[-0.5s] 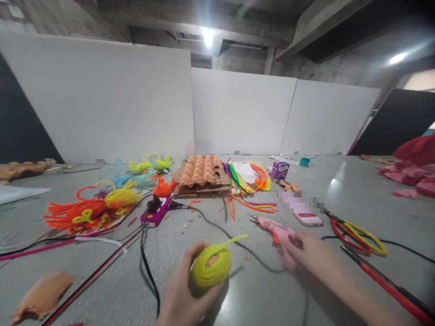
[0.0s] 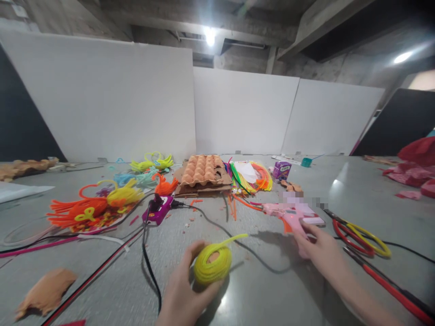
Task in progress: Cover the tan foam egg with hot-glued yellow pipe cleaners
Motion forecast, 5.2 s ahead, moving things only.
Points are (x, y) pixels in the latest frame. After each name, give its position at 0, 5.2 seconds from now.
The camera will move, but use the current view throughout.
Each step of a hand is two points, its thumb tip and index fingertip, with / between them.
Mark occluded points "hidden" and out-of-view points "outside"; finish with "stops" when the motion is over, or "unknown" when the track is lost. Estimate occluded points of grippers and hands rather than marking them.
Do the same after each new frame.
foam egg wrapped in yellow pipe cleaners: (213, 264) (219, 274)
left hand: (213, 277)/(206, 247) (216, 289)/(222, 270)

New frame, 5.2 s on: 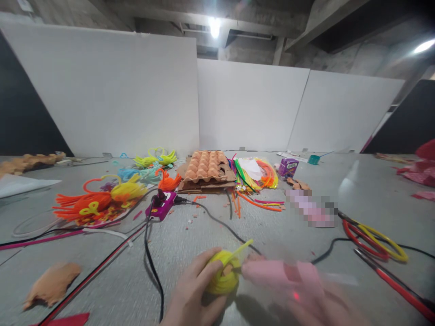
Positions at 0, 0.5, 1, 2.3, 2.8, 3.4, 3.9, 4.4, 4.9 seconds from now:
foam egg wrapped in yellow pipe cleaners: (222, 273) (221, 271) (225, 275) (238, 299) (237, 299) (239, 310) (243, 306) (243, 309) (247, 313)
left hand: (219, 288)/(225, 269) (221, 284)/(224, 265) (218, 291)/(225, 268) outside/(239, 301) outside/(240, 295) outside/(238, 309) (236, 323)/(242, 286) outside/(254, 294) outside/(258, 298)

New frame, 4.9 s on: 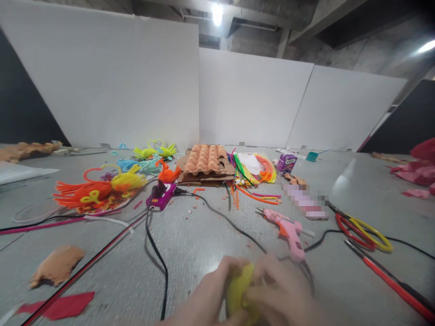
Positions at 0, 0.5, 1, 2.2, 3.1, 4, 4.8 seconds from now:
foam egg wrapped in yellow pipe cleaners: (243, 292) (247, 292) (247, 291) (251, 288) (252, 289) (253, 289) (252, 296)
left hand: (246, 317)/(254, 280) (235, 306)/(248, 290) (244, 319)/(271, 310) (245, 311)/(259, 308) (238, 306)/(257, 310) (235, 299)/(258, 296) (238, 287)/(246, 297)
right hand: (250, 292)/(246, 310) (263, 289)/(254, 304) (267, 287)/(248, 294) (275, 287)/(252, 291) (271, 273)/(255, 284) (272, 269)/(265, 288) (265, 279)/(258, 297)

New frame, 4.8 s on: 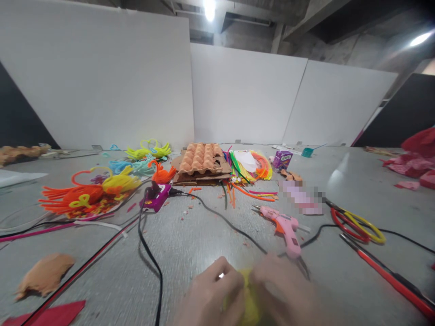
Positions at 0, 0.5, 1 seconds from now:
right hand: (260, 280)/(254, 298) (262, 282)/(257, 297) (264, 282)/(259, 289)

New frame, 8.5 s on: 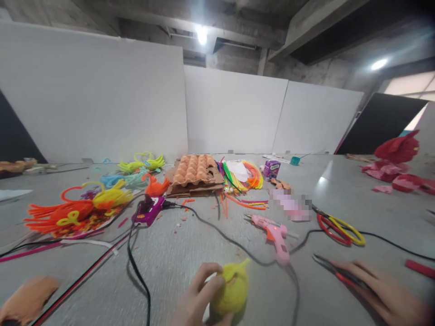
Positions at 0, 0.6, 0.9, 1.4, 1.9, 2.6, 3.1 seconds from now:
left hand: (216, 307)/(228, 289) (216, 309)/(233, 290) (216, 312)/(233, 290) (217, 312)/(232, 292) (218, 313)/(233, 292) (221, 313)/(239, 289) (226, 315)/(237, 297)

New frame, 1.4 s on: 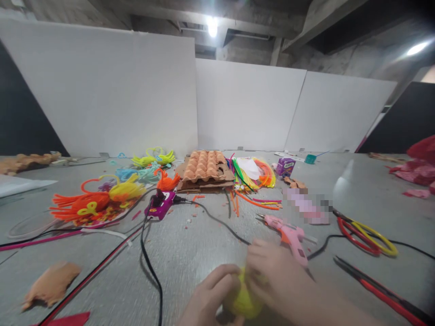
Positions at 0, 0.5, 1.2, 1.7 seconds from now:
left hand: (230, 313)/(246, 294) (230, 313)/(247, 294) (234, 314)/(254, 292) (239, 317)/(252, 300)
right hand: (235, 279)/(234, 265) (250, 275)/(247, 289) (248, 282)/(239, 290) unknown

